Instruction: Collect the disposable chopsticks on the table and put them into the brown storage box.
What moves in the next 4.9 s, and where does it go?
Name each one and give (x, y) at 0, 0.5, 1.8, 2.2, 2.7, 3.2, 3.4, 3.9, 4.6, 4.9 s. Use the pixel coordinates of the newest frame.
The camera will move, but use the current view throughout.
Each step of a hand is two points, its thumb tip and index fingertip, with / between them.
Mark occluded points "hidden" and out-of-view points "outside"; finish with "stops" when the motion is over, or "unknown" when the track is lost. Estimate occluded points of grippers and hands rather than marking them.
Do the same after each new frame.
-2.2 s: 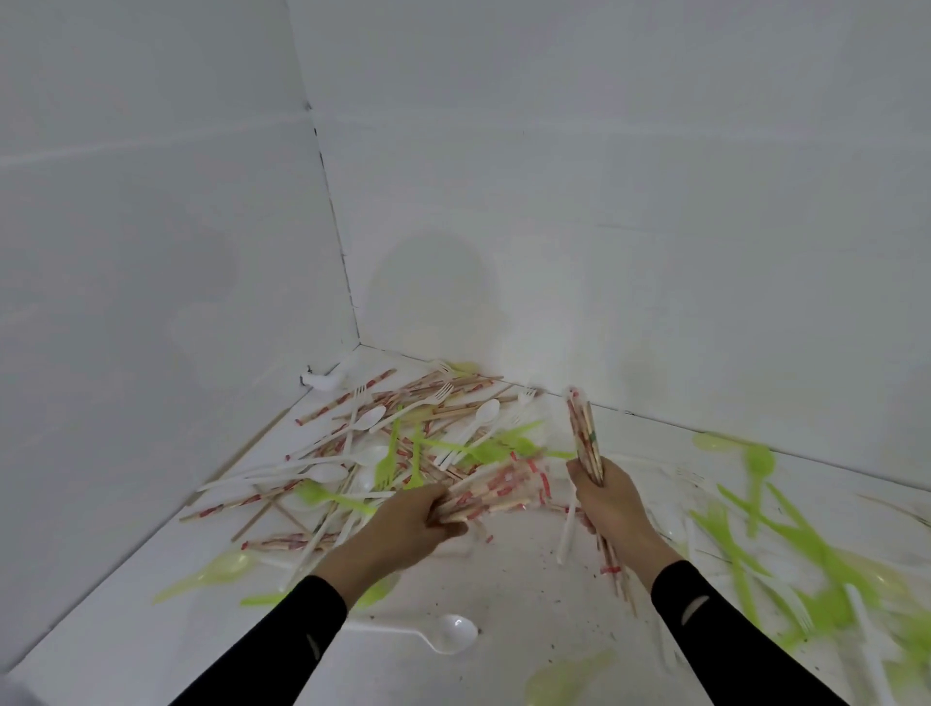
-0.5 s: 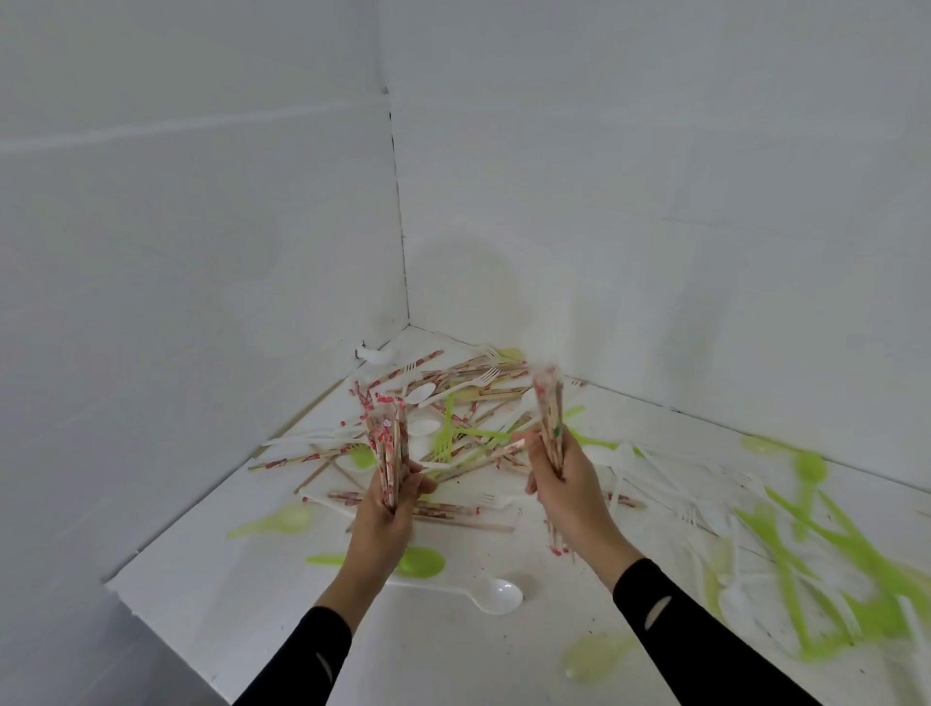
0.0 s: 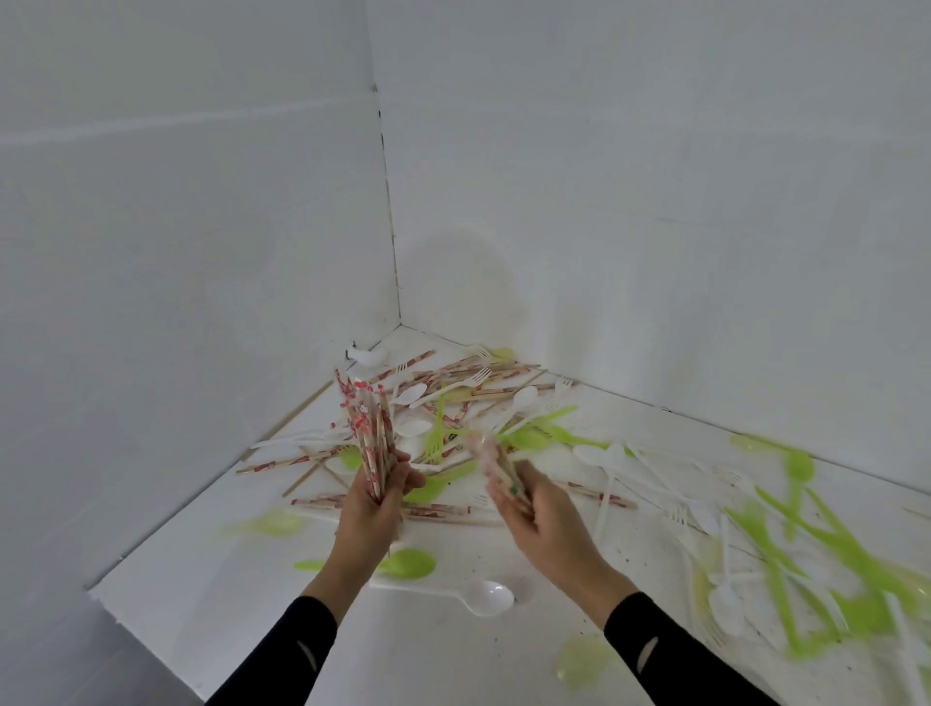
bundle of wrapped chopsticks: (375, 451) (435, 497) (453, 552) (518, 406) outside outside hidden hidden hidden hidden
bundle of wrapped chopsticks: (506, 480) (554, 456) (649, 463) (747, 533) outside hidden hidden hidden hidden hidden
left hand: (400, 467)/(406, 463) (435, 503)/(432, 500) (425, 568)/(443, 545) (504, 413)/(505, 394) (892, 444)/(885, 417) outside outside unknown
right hand: (496, 494)/(496, 487) (554, 465)/(556, 466) (624, 440)/(614, 446) (692, 464)/(683, 476) outside unknown

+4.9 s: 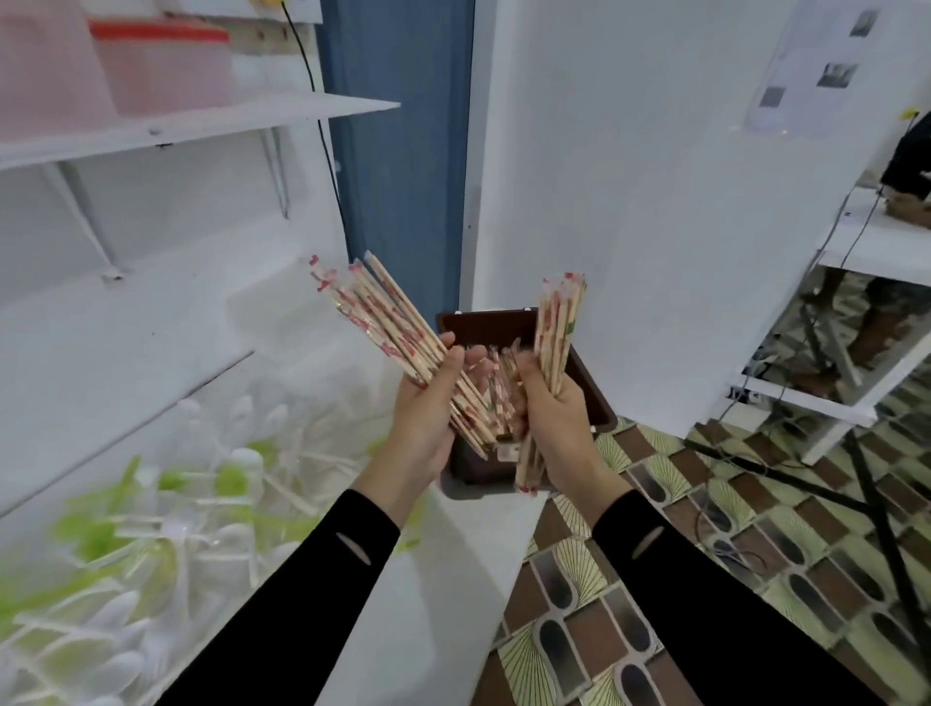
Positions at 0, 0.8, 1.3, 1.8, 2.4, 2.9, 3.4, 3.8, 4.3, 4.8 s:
bundle of wrapped chopsticks: (415, 354) (502, 351) (496, 356) (491, 354) (494, 365) (466, 448) hidden hidden hidden hidden
bundle of wrapped chopsticks: (547, 378) (536, 367) (532, 361) (529, 356) (530, 368) (504, 448) hidden hidden hidden hidden
left hand: (459, 350)/(463, 343) (522, 397)/(521, 377) (511, 394)/(496, 356) (507, 384)/(495, 362) (490, 362)/(512, 348) (128, 705)/(168, 684) unknown
right hand: (523, 353)/(517, 383) (531, 379)/(547, 368) (529, 384)/(530, 371) (528, 384)/(531, 383) (526, 382)/(524, 373) (250, 655)/(222, 665) unknown

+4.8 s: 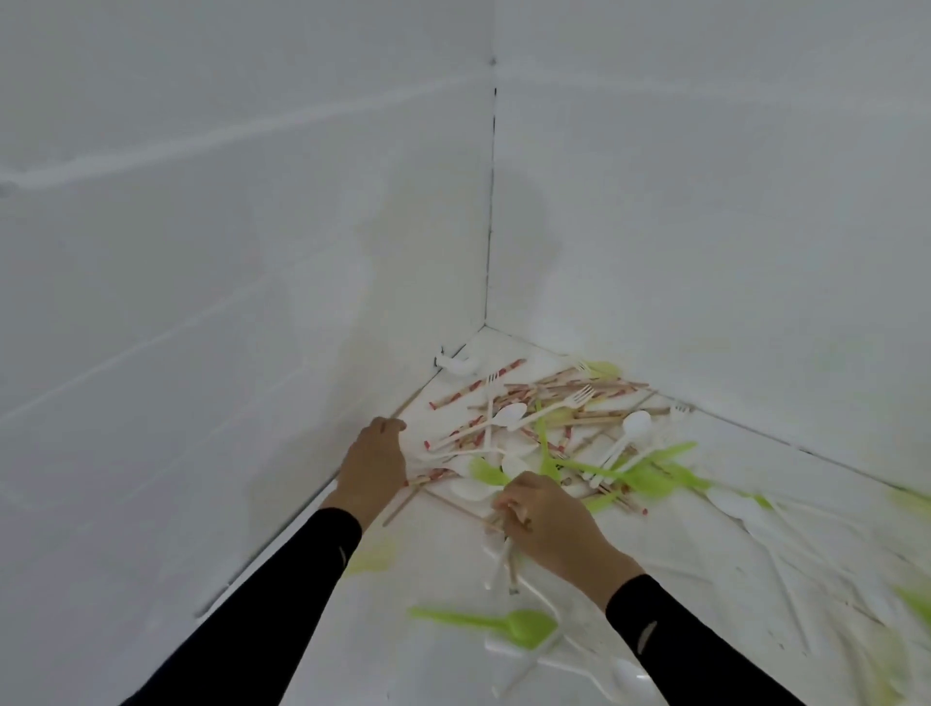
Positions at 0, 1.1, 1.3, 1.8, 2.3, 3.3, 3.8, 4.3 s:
handful of wrapped chopsticks: (396, 418) (412, 432) (421, 417) (462, 397) (464, 395) (547, 402) (543, 378) (497, 350)
handful of wrapped chopsticks: hidden hidden hidden (562, 387) (587, 405) (661, 413) (639, 449) (691, 439)
left hand: (390, 449)/(400, 423) (421, 439)/(423, 430) (430, 416)/(430, 412) (478, 393)/(476, 399) (468, 397)/(467, 399) (559, 401)/(558, 404) (540, 377)/(548, 381) (513, 345)/(518, 347)
right hand: (503, 507)/(495, 503) (559, 489)/(550, 484) (599, 436)/(590, 443) (585, 384)/(567, 373) (591, 420)/(588, 417) (658, 401)/(646, 403) (614, 456)/(608, 425) (691, 445)/(673, 427)

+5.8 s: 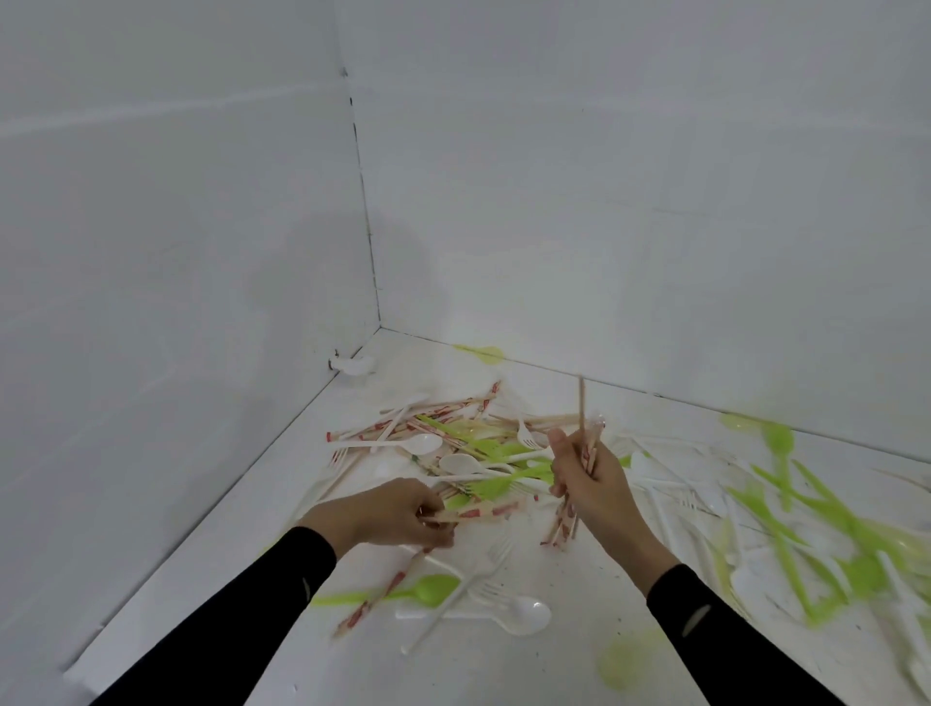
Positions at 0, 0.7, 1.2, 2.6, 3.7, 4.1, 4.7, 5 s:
handful of wrapped chopsticks: (429, 521) (421, 371) (445, 396) (403, 369) (436, 411) (432, 388) (342, 366) (360, 402)
handful of wrapped chopsticks: (577, 480) (558, 413) (562, 439) (569, 414) (563, 454) (604, 388) (507, 385) (480, 441)
left hand: (451, 538)/(428, 537) (433, 378)/(439, 383) (449, 399)/(447, 403) (420, 371)/(422, 381) (439, 406)/(434, 405) (431, 386)/(428, 388) (366, 363)/(364, 371) (381, 408)/(382, 412)
right hand: (554, 431)/(561, 474) (552, 418)/(549, 435) (538, 441)/(544, 429) (568, 415)/(564, 410) (542, 448)/(552, 440) (596, 394)/(595, 395) (487, 391)/(513, 420) (471, 447)/(477, 448)

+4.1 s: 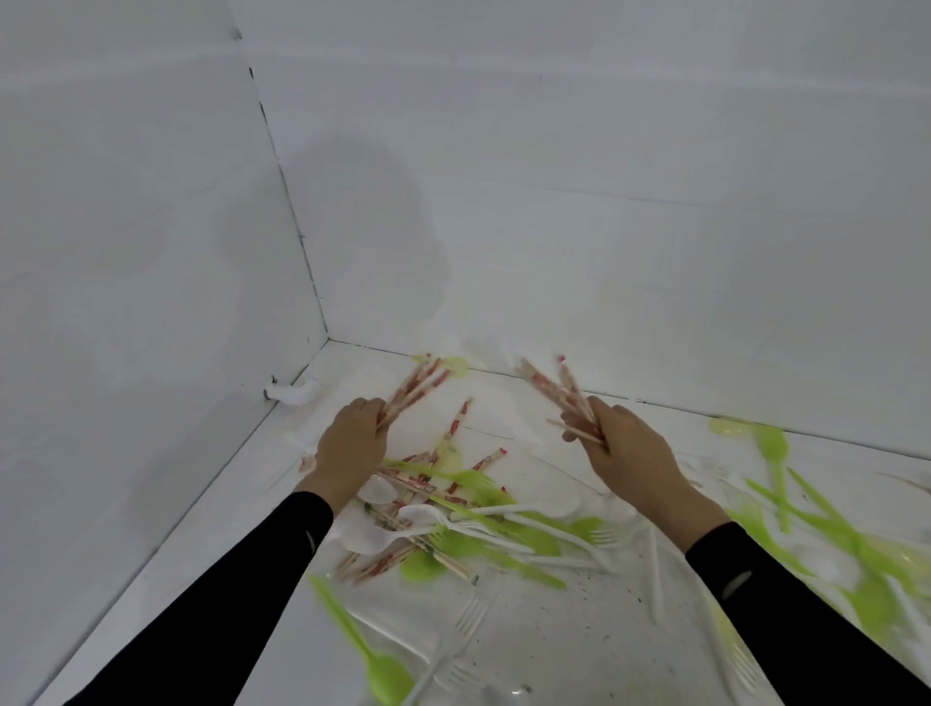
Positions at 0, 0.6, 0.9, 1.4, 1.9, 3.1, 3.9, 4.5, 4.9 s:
handful of wrapped chopsticks: (386, 418) (261, 418) (293, 453) (349, 458) (369, 442) (308, 492) (342, 412) (411, 452) (375, 436)
handful of wrapped chopsticks: (582, 415) (467, 425) (444, 480) (522, 456) (462, 470) (461, 487) (557, 450) (495, 515) (558, 567)
left hand: (383, 416)/(381, 418) (292, 411)/(291, 420) (320, 457)/(321, 461) (361, 467)/(356, 477) (378, 443)/(366, 454) (322, 512)/(295, 520) (357, 422)/(349, 434) (417, 477)/(392, 475) (376, 454)/(362, 464)
right hand: (573, 422)/(573, 423) (444, 434)/(477, 466) (433, 489)/(441, 487) (521, 467)/(531, 464) (454, 474)/(473, 480) (450, 492)/(440, 474) (540, 454)/(561, 461) (475, 518)/(483, 502) (538, 584)/(513, 531)

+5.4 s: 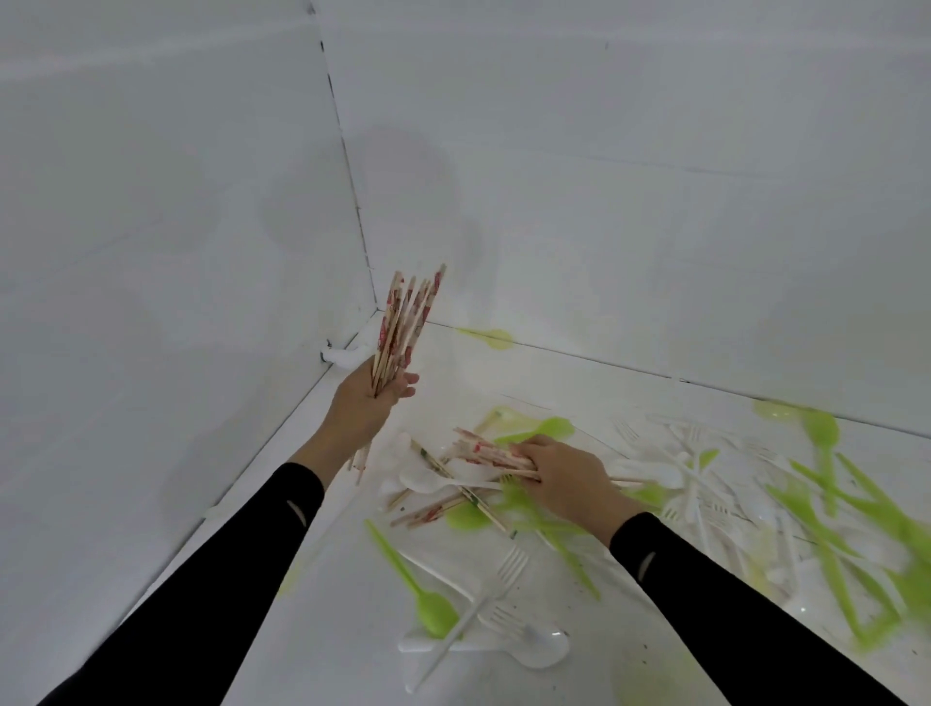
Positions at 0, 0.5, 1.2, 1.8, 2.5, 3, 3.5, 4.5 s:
handful of wrapped chopsticks: (390, 364) (429, 405) (454, 427) (424, 396) (392, 400) (429, 464) (503, 392) outside
handful of wrapped chopsticks: (521, 464) (572, 548) (566, 564) (517, 514) (533, 528) (571, 532) (734, 484) outside
left hand: (399, 378)/(405, 362) (448, 425)/(436, 421) (449, 439)/(445, 439) (437, 399)/(430, 404) (427, 409)/(416, 408) (434, 487)/(424, 483) (541, 378)/(527, 403) outside
right hand: (510, 467)/(501, 445) (578, 547)/(570, 542) (570, 573)/(556, 557) (499, 527)/(489, 497) (516, 550)/(531, 524) (573, 555)/(567, 537) (693, 456)/(673, 455) outside

